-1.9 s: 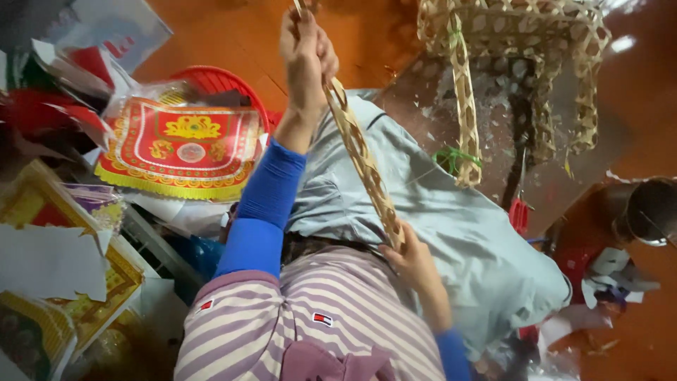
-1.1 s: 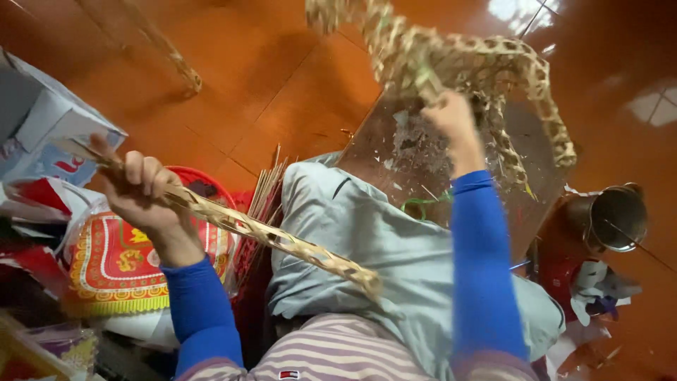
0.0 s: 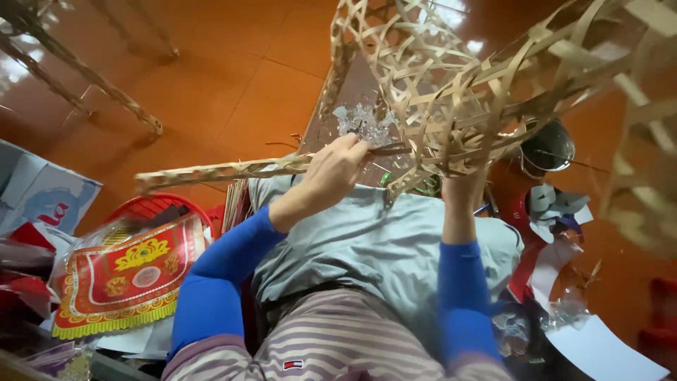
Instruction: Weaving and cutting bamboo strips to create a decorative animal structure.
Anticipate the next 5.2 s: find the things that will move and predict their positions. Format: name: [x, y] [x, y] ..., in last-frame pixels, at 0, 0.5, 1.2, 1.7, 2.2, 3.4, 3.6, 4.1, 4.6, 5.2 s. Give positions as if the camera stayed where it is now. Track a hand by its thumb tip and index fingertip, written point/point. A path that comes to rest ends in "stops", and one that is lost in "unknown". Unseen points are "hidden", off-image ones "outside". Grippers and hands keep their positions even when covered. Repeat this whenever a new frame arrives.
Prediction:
woven bamboo leg tube: [254, 168] [202, 145] [308, 108] [289, 105] [306, 134] [327, 128] [323, 126] [362, 134] [351, 132] [360, 155]
woven bamboo animal frame: [444, 90] [443, 84] [471, 66] [473, 69] [469, 69] [448, 64] [464, 51] [524, 53] [527, 63] [451, 97]
left hand: [369, 156]/[369, 152] [367, 141]/[369, 136] [416, 114]/[416, 101] [429, 109]/[428, 101] [435, 114]/[441, 101] [407, 126]/[427, 102] [407, 120]/[417, 99] [446, 106]/[442, 85] [432, 104]/[433, 91] [397, 95]/[414, 105]
right hand: [449, 144]/[483, 127] [440, 145]/[451, 131] [472, 133]/[483, 124] [483, 129]/[489, 124] [475, 132]/[479, 128] [487, 114]/[508, 81] [521, 106]/[547, 61] [556, 96]/[593, 53] [557, 103]/[605, 58] [476, 124]/[495, 106]

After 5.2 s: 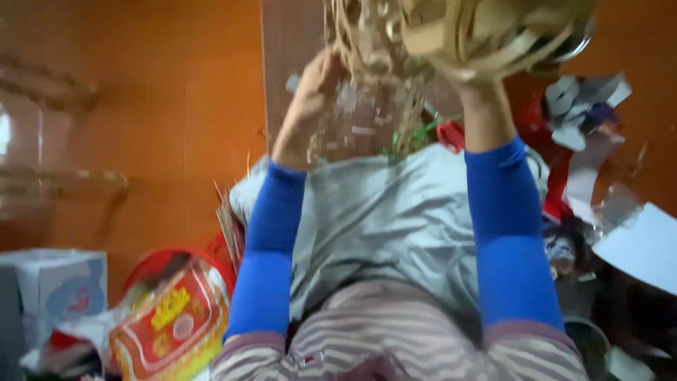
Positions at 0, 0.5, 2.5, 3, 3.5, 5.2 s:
woven bamboo leg tube: [322, 129] [318, 129] [318, 102] [314, 123] [319, 131] hidden
woven bamboo animal frame: [386, 32] [383, 54] [369, 22] [381, 47] [402, 55] hidden
green plastic tie string: [402, 143] [402, 143] [402, 143] [402, 143] [402, 143] [397, 111]
left hand: [333, 51]/[357, 53] [316, 41]/[330, 64] [309, 19]/[324, 51] [322, 41]/[331, 57] [325, 50]/[332, 53] unknown
right hand: [437, 45]/[453, 15] [411, 60]/[419, 41] unknown

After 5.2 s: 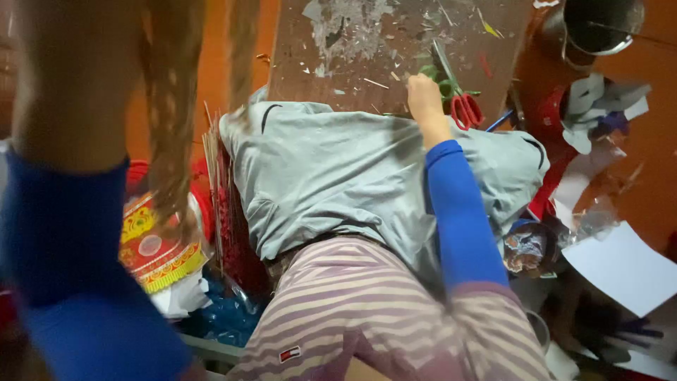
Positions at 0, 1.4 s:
green plastic tie string: [436, 83] [377, 138]
right hand: [410, 86]/[409, 86] [344, 152]/[343, 148]

